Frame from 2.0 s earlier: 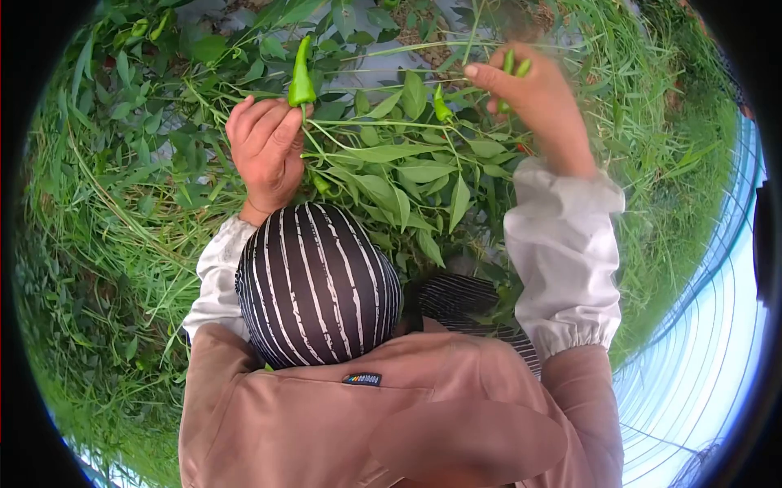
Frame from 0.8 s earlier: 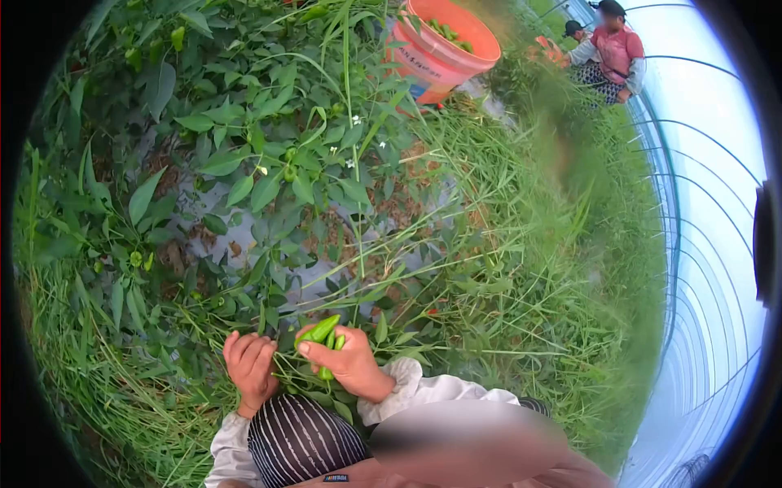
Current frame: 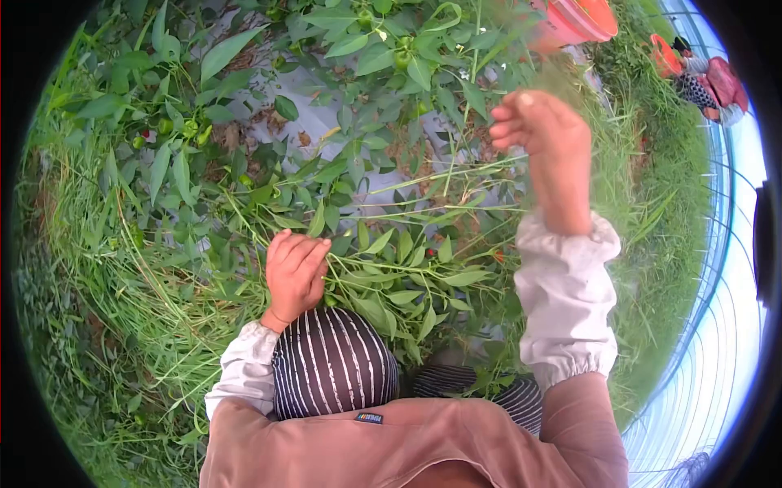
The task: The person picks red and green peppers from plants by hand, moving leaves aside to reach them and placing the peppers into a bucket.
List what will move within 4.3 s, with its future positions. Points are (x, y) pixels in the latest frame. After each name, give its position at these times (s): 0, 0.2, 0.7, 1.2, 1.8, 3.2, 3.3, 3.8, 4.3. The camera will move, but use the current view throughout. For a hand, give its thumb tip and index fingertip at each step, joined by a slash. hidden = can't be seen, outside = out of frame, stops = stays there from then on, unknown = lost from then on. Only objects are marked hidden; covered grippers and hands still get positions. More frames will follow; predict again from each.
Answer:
leafy pepper branch: (385, 281) (378, 283) (374, 286) (366, 283) (364, 271) (286, 273) stops
handful of green peppers: hidden hidden (513, 119) (389, 172) (448, 193) (334, 244) (338, 245) (334, 250) (339, 239)
left hand: (320, 261)/(328, 241) (320, 262)/(326, 241) (309, 269)/(317, 250) (310, 270)/(319, 255) (309, 272)/(318, 257) (221, 214)/(212, 206) (226, 213)/(218, 202) (214, 221)/(208, 220) (205, 241)/(200, 235)
right hand: (531, 94)/(513, 87) (428, 132)/(426, 125) (503, 102)/(481, 104) (381, 150)/(382, 152) (448, 164)/(427, 153) (324, 217)/(324, 217) (330, 218)/(329, 218) (327, 224)/(327, 226) (332, 215)/(334, 213)

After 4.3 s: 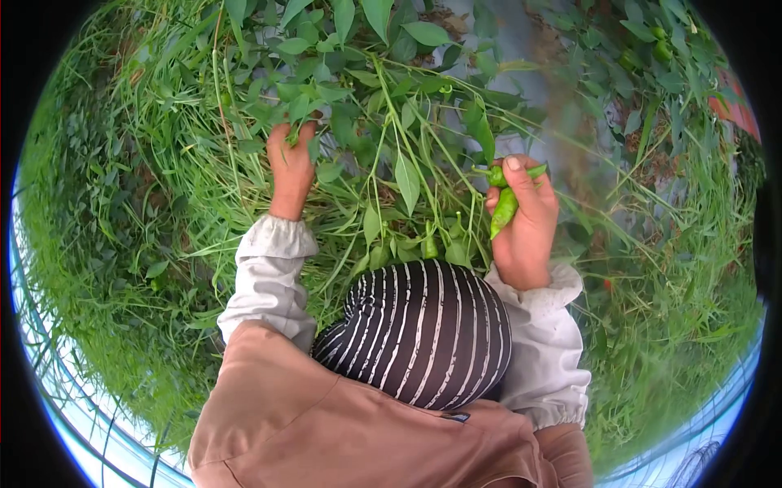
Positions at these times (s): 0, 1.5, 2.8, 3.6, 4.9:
handful of green peppers: (505, 195) (495, 229) hidden hidden hidden
left hand: (317, 123)/(313, 114) (431, 66)/(408, 92) (510, 184)/(517, 170) (648, 184)/(655, 176) (633, 89)/(628, 63)
right hand: (512, 164)/(510, 162) (496, 190)/(489, 190) unknown

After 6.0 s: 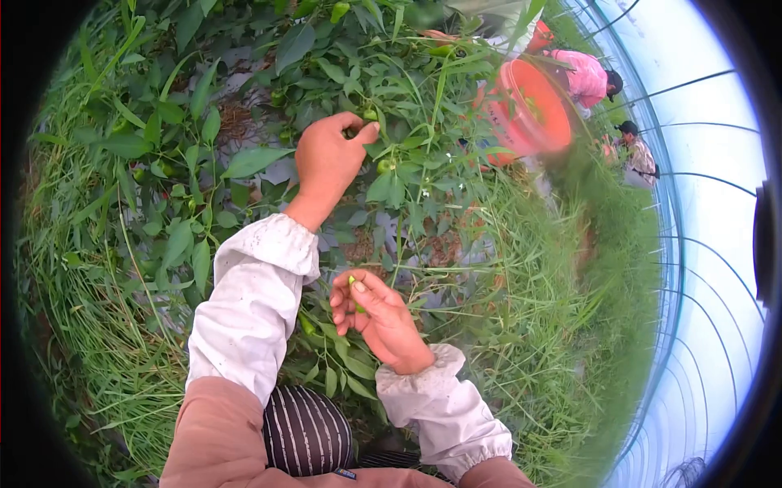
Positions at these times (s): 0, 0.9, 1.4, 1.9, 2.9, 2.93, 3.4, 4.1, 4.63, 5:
handful of green peppers: (357, 293) (349, 322) (366, 311) (381, 301) hidden hidden hidden hidden hidden hidden
slender green pepper: (370, 117) (375, 152) (375, 225) (376, 298) hidden hidden hidden hidden hidden hidden
leafy pepper branch: (397, 165) (397, 165) (387, 202) (418, 174) (453, 161) (463, 187) (468, 207) (459, 220) (454, 251) (443, 253)
handful of green peppers: hidden hidden hidden hidden hidden hidden hidden (452, 358) (457, 305) (519, 309)
left hand: (372, 130)/(359, 124) (369, 140)/(364, 149) (359, 235)/(369, 231) (381, 258)/(396, 249) (459, 211)/(455, 206) (458, 236)/(457, 231) (433, 297)/(438, 290) (437, 308)/(443, 300) (428, 309)/(453, 292) (416, 306)/(431, 295)
right hand: (357, 284)/(341, 280) (341, 302)/(327, 295) (374, 250)/(363, 244) (390, 278)/(371, 277) (448, 300)/(439, 292) (456, 303)/(447, 295) (443, 258)/(451, 238) (446, 327)/(449, 307) (452, 316)/(459, 287) (503, 307)/(506, 294)

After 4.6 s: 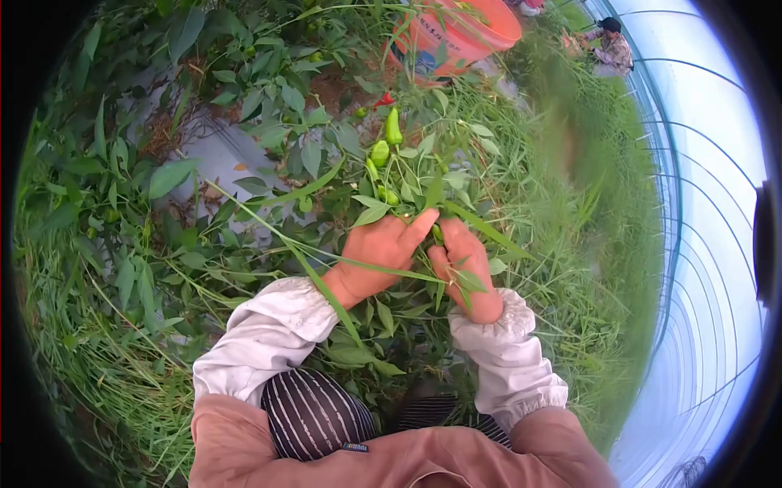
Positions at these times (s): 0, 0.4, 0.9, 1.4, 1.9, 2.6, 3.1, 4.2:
leafy pepper branch: (415, 177) (406, 182) (392, 190) (385, 205) (389, 197) (395, 197) stops
handful of green peppers: (439, 234) (508, 222) (418, 132) (418, 179) (347, 87) (446, 104) (399, 67) (496, 144)
red pepper: (385, 100) (385, 100) (385, 100) (385, 100) (385, 100) (385, 100) (385, 100) (487, 121)
left hand: (408, 247)/(428, 222) (396, 247)/(408, 231) (399, 250)/(409, 237) (404, 256)/(410, 248) (401, 256)/(410, 239) (394, 259)/(400, 249) (399, 255)/(405, 242) (393, 261)/(402, 251)
right hand: (437, 248)/(434, 214) (490, 225)/(489, 209) (385, 141)/(405, 139) (396, 166)/(408, 162) (355, 93)/(343, 83) (442, 78)/(437, 83) (392, 78)/(400, 66) (485, 120)/(490, 116)

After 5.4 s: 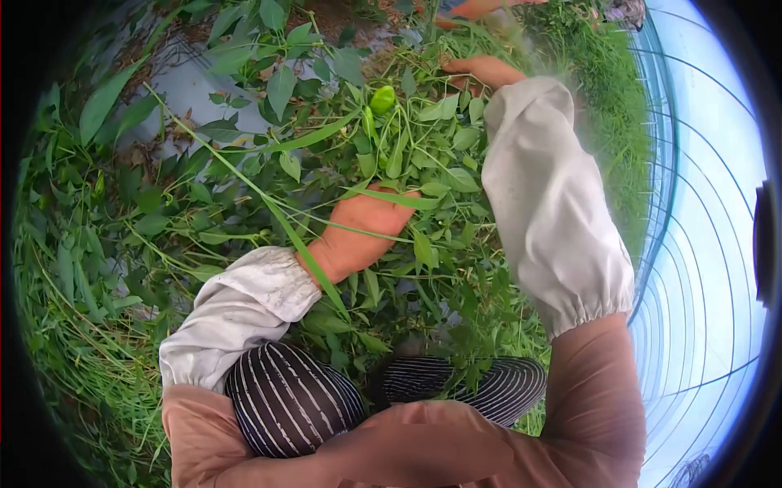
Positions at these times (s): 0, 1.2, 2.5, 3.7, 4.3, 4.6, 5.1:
leafy pepper branch: (403, 144) (386, 151) (392, 144) (419, 107) (436, 92) stops
plump green pepper: (382, 99) (384, 95) (516, 176) hidden hidden hidden hidden
handful of green peppers: hidden hidden hidden hidden outside (225, 21) (257, 39)
left hand: (397, 213)/(413, 202) (394, 213)/(411, 195) (393, 211)/(403, 201) (406, 237)/(434, 206) (239, 6)/(229, 5) (221, 5)/(232, 10) (223, 19)/(233, 15)
right hand: (449, 66)/(447, 76) (380, 107)/(388, 82) (541, 189)/(556, 163) (374, 169)/(353, 140) (386, 162)/(372, 146) stops

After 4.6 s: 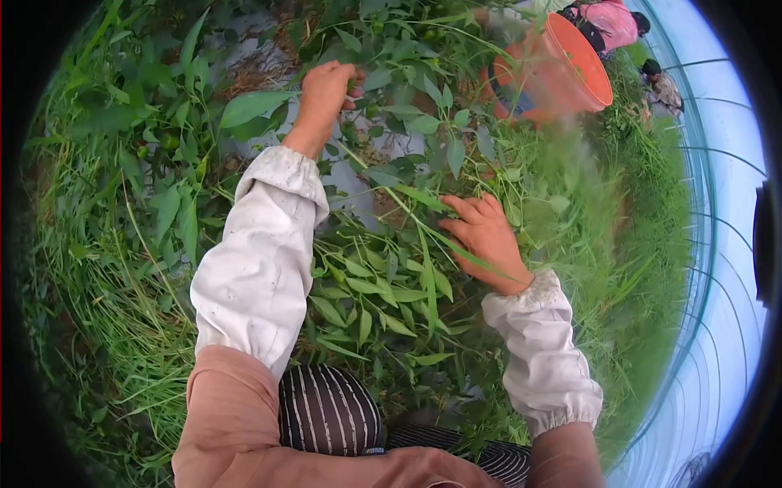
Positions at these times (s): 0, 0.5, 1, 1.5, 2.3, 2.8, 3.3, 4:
handful of green peppers: (352, 85) (371, 110) (387, 132) (374, 110) (364, 146) (394, 139) (394, 103) (395, 157)
left hand: (352, 71)/(359, 78) (354, 85)/(360, 83) (395, 112)/(387, 104) (383, 90)/(386, 86) (365, 110)/(382, 110) (400, 115)/(404, 109) (395, 72)/(398, 69) (405, 132)/(411, 135)
right hand: (454, 242)/(446, 225) (455, 240)/(448, 224) (448, 233)/(442, 218) (446, 231)/(440, 217) (446, 232)/(442, 219) (443, 233)/(442, 221) (440, 230)/(439, 219) (441, 240)/(440, 225)

